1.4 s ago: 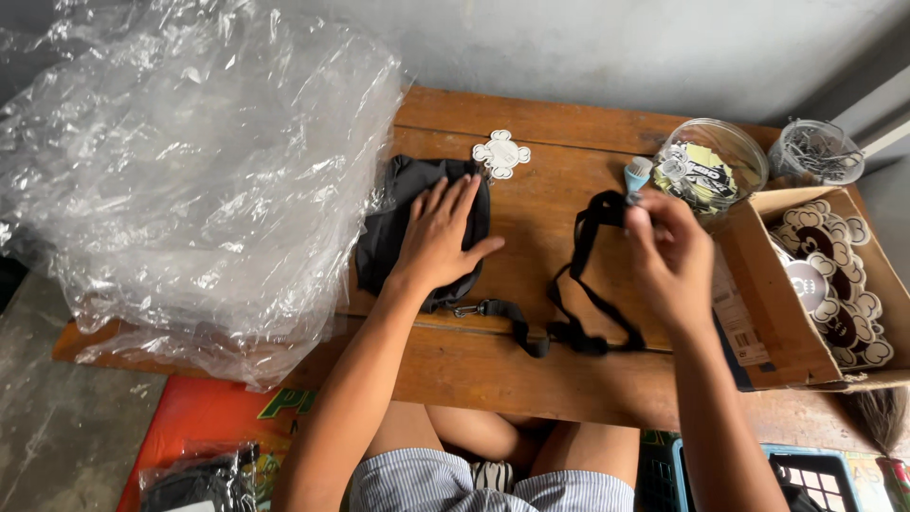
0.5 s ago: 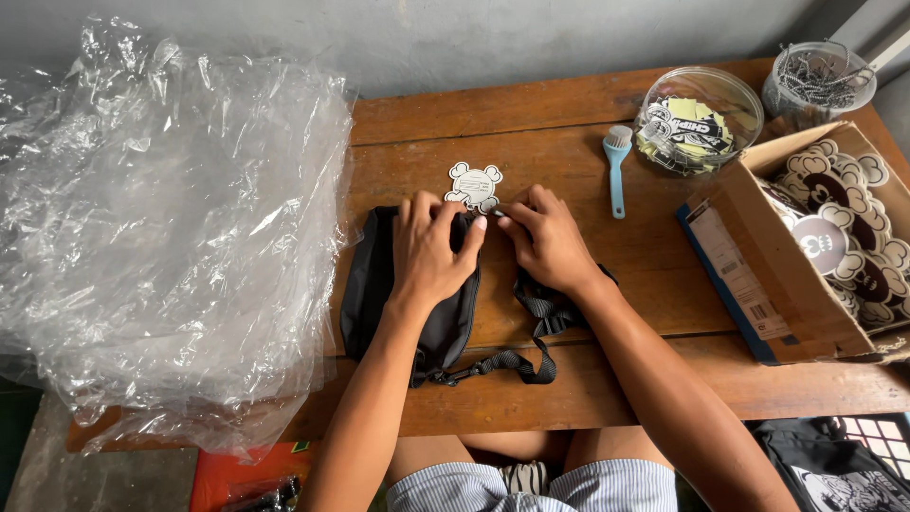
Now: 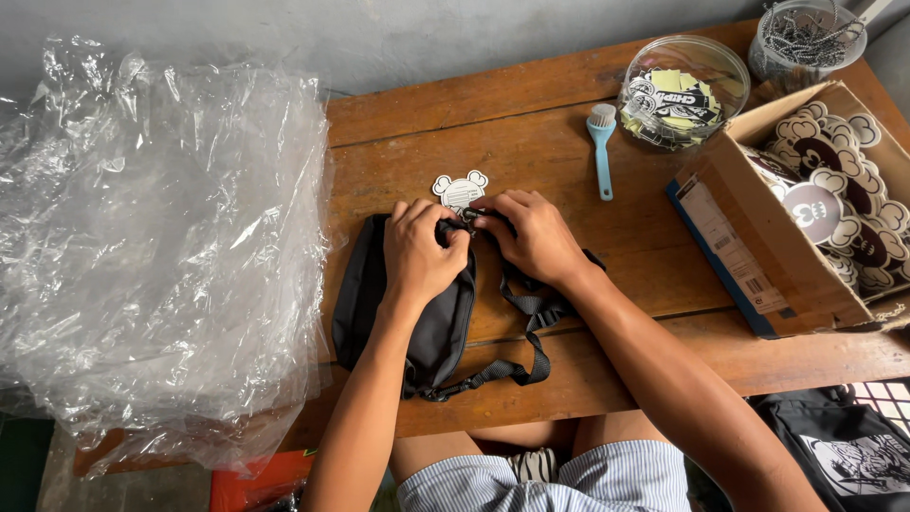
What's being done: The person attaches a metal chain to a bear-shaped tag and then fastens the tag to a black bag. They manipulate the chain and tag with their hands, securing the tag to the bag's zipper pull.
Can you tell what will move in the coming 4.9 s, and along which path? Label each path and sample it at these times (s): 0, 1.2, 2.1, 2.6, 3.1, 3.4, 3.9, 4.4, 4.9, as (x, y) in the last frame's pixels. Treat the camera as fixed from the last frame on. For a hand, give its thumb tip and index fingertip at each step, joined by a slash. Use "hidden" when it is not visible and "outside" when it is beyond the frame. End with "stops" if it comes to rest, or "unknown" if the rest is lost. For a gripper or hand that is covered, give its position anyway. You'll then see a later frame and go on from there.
black zippered bag with white printed patch: (402, 306) (407, 302) (408, 302) (406, 300) (406, 300) (420, 308) (423, 269) (444, 281) (455, 269)
black strap with clips: (536, 313) (532, 314) (535, 319) (535, 319) (540, 314) (544, 310) (527, 285) (533, 313) (494, 279)
bear-shaped paper tag: (461, 193) (461, 193) (461, 193) (461, 193) (461, 193) (450, 199) (466, 189) (518, 223) (543, 226)
left hand: (452, 238)/(454, 222) (465, 221)/(465, 223) (467, 216)/(460, 224) (463, 208)/(452, 217) (464, 211)/(458, 214) (449, 221)/(441, 215) (489, 324)/(455, 287) (437, 291)/(440, 296) (436, 293)/(447, 304)
right hand: (474, 220)/(478, 206) (476, 223)/(475, 200) (479, 222)/(476, 212) (475, 234)/(467, 220) (488, 208)/(475, 196) (506, 198)/(495, 184) (510, 329)/(532, 231) (542, 347)/(533, 323) (491, 294)/(481, 276)

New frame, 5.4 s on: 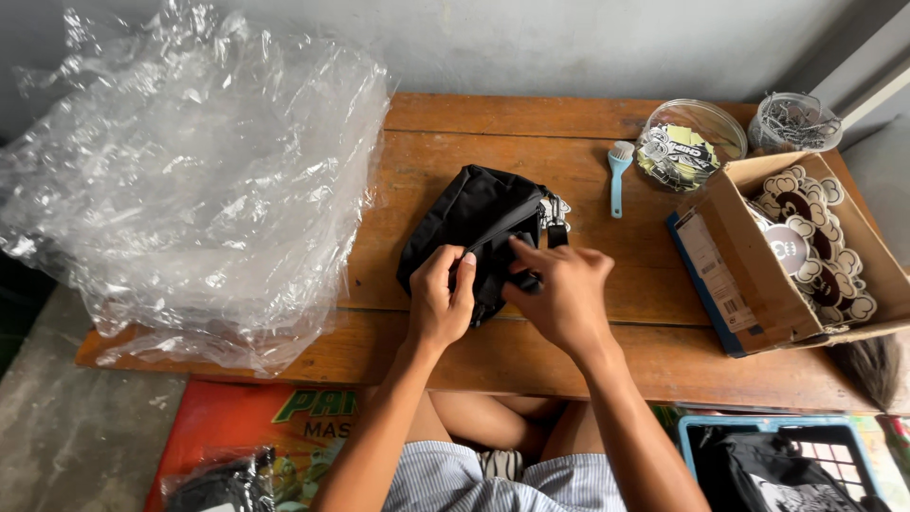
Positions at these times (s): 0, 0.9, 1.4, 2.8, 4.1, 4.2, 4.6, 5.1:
black zippered bag with white printed patch: (473, 239) (468, 231) (464, 232) (496, 223) (526, 239) (524, 240) (531, 243) (527, 223)
black strap with clips: (532, 270) (525, 240) (519, 275) (514, 241) hidden hidden hidden hidden
bear-shaped paper tag: (555, 210) (553, 209) (546, 207) (585, 249) (562, 288) (558, 284) (571, 275) (587, 263)
left hand: (463, 255)/(472, 265) (472, 259)/(475, 267) (471, 258)/(471, 267) (478, 220)/(480, 221) (461, 243)/(483, 241) (466, 250)/(489, 249) (471, 260)/(492, 251) (512, 218)/(503, 202)
right hand: (500, 288)/(509, 247) (501, 273)/(492, 252) (530, 321)/(571, 251) (526, 277)/(495, 249) (574, 252)/(574, 247) (558, 259)/(568, 245) (561, 256)/(570, 220) (563, 230)/(569, 205)

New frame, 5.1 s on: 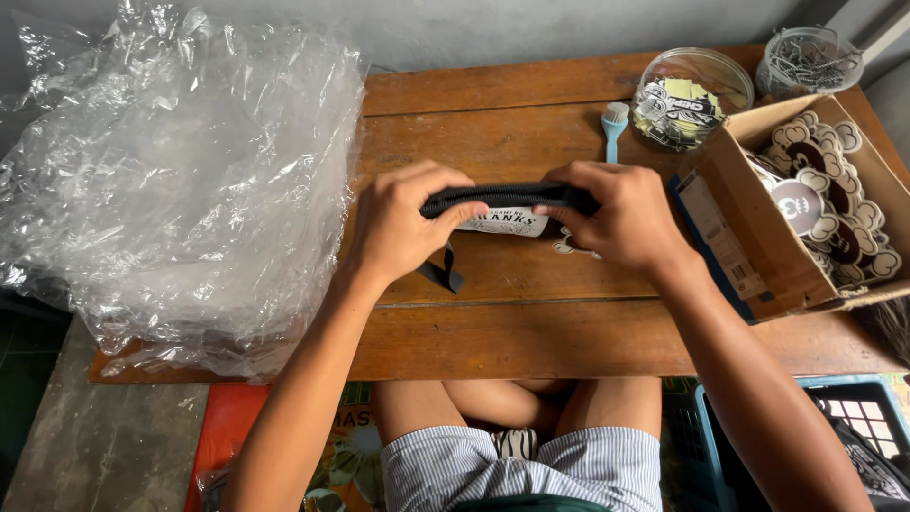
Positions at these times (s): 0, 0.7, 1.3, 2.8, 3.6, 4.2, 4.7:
black zippered bag with white printed patch: (503, 208) (493, 215) (488, 181) (467, 185) (466, 183) (493, 169) (492, 165)
bear-shaped paper tag: (573, 243) (563, 192) (549, 167) (510, 146) (508, 146) (517, 118) (516, 117)
small light blue brush: (613, 138) (613, 138) (613, 138) (600, 157) (570, 174) (542, 182) (547, 193)
left hand: (484, 204)/(474, 189) (453, 168)/(442, 168) (412, 145)/(379, 136) (479, 216)/(484, 185) (483, 217)/(449, 171) (453, 205)/(453, 165) (465, 210)/(442, 184)
right hand: (544, 211)/(548, 184) (545, 179)/(560, 143) (525, 189)/(576, 114) (599, 168)/(625, 168) (569, 174)/(576, 169) (547, 182)/(546, 178) (546, 188)/(544, 188)

